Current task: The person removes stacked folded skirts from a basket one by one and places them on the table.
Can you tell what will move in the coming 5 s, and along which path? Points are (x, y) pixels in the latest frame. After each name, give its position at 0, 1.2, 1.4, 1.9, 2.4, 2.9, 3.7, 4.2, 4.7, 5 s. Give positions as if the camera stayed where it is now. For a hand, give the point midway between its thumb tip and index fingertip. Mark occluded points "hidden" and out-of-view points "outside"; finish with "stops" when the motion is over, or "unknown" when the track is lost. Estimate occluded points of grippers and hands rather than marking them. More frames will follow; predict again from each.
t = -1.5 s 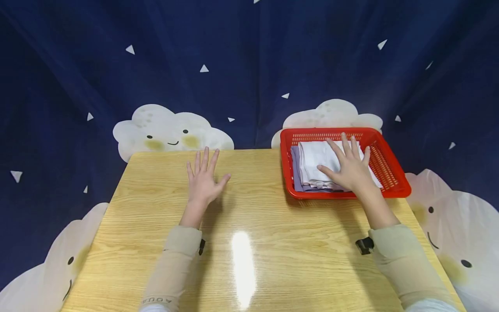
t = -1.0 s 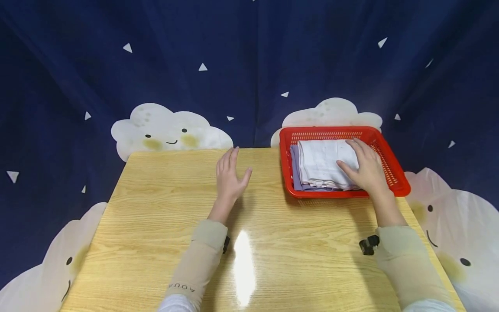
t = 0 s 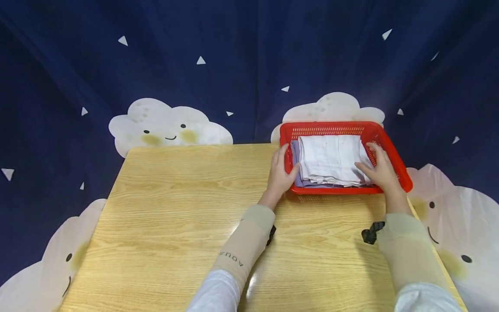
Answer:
left hand: (295, 154) (312, 156) (313, 158) (317, 161) (320, 162) (323, 163) (320, 162) stops
right hand: (364, 153) (361, 158) (360, 159) (359, 161) stops

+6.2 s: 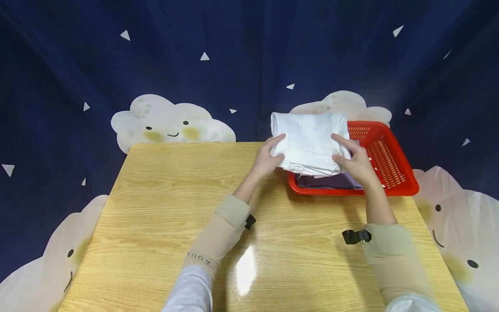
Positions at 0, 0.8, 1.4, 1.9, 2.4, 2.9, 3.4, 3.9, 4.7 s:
white folded skirt: (310, 144) (264, 149) (245, 159) (247, 168) stops
left hand: (285, 145) (241, 153) (224, 165) (227, 173) (229, 176) (229, 179) (229, 178) (226, 178) (236, 172)
right hand: (334, 145) (289, 150) (269, 159) (269, 168) (271, 172) (271, 173) (270, 174) (269, 175) (283, 172)

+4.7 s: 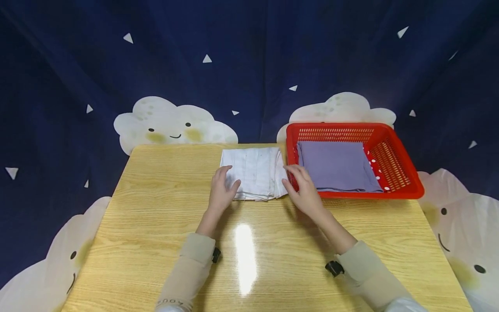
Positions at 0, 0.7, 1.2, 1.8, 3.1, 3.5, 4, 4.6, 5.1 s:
left hand: (238, 174) (282, 170) (307, 164) (323, 161) (321, 167) (321, 165) stops
right hand: (285, 174) (334, 158) (348, 159) (362, 160) (359, 165) (358, 165) (355, 165) (356, 165) (358, 162)

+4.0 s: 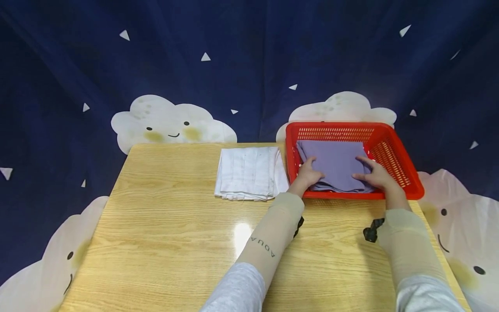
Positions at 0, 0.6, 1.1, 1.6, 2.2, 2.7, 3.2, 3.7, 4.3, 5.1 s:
purple folded skirt: (334, 166) (336, 165) (336, 164) (338, 161) (334, 154) (318, 152) (290, 150) (255, 153) (220, 161) (189, 173)
left hand: (322, 165) (323, 165) (321, 162) (322, 158) (312, 154) (292, 151) (264, 150) (230, 155) (195, 163) (166, 176)
right hand: (355, 165) (356, 165) (358, 162) (363, 158) (360, 150) (342, 148) (317, 147) (280, 151) (242, 159) (211, 168)

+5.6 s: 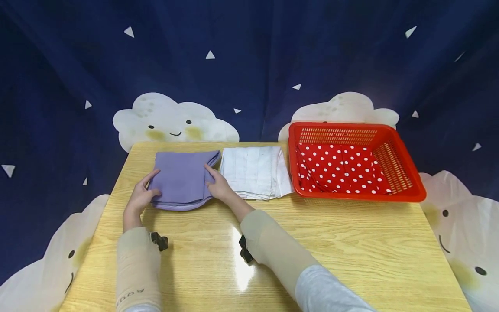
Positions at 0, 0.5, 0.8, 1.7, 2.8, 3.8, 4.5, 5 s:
left hand: (161, 181) (154, 180) (151, 182) (148, 188) (188, 169) (287, 165) (317, 160) (321, 162)
right hand: (209, 173) (206, 177) (208, 177) (206, 182) (254, 178) (348, 161) (370, 162) (370, 166)

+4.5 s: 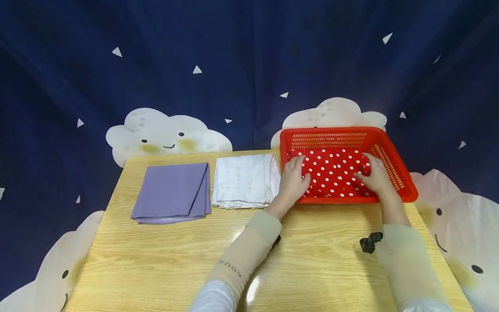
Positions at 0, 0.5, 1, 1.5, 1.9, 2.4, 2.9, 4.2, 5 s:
red polka-dot folded skirt: (332, 173) (332, 173) (332, 173) (331, 173) (332, 173) (331, 173) (331, 173) (333, 172) (337, 163)
left hand: (308, 164) (313, 166) (313, 170) (312, 171) (312, 171) (315, 174) (318, 179) (319, 170) (319, 161)
right hand: (361, 164) (361, 168) (361, 169) (360, 171) (359, 171) (359, 169) (359, 169) (360, 165) (367, 155)

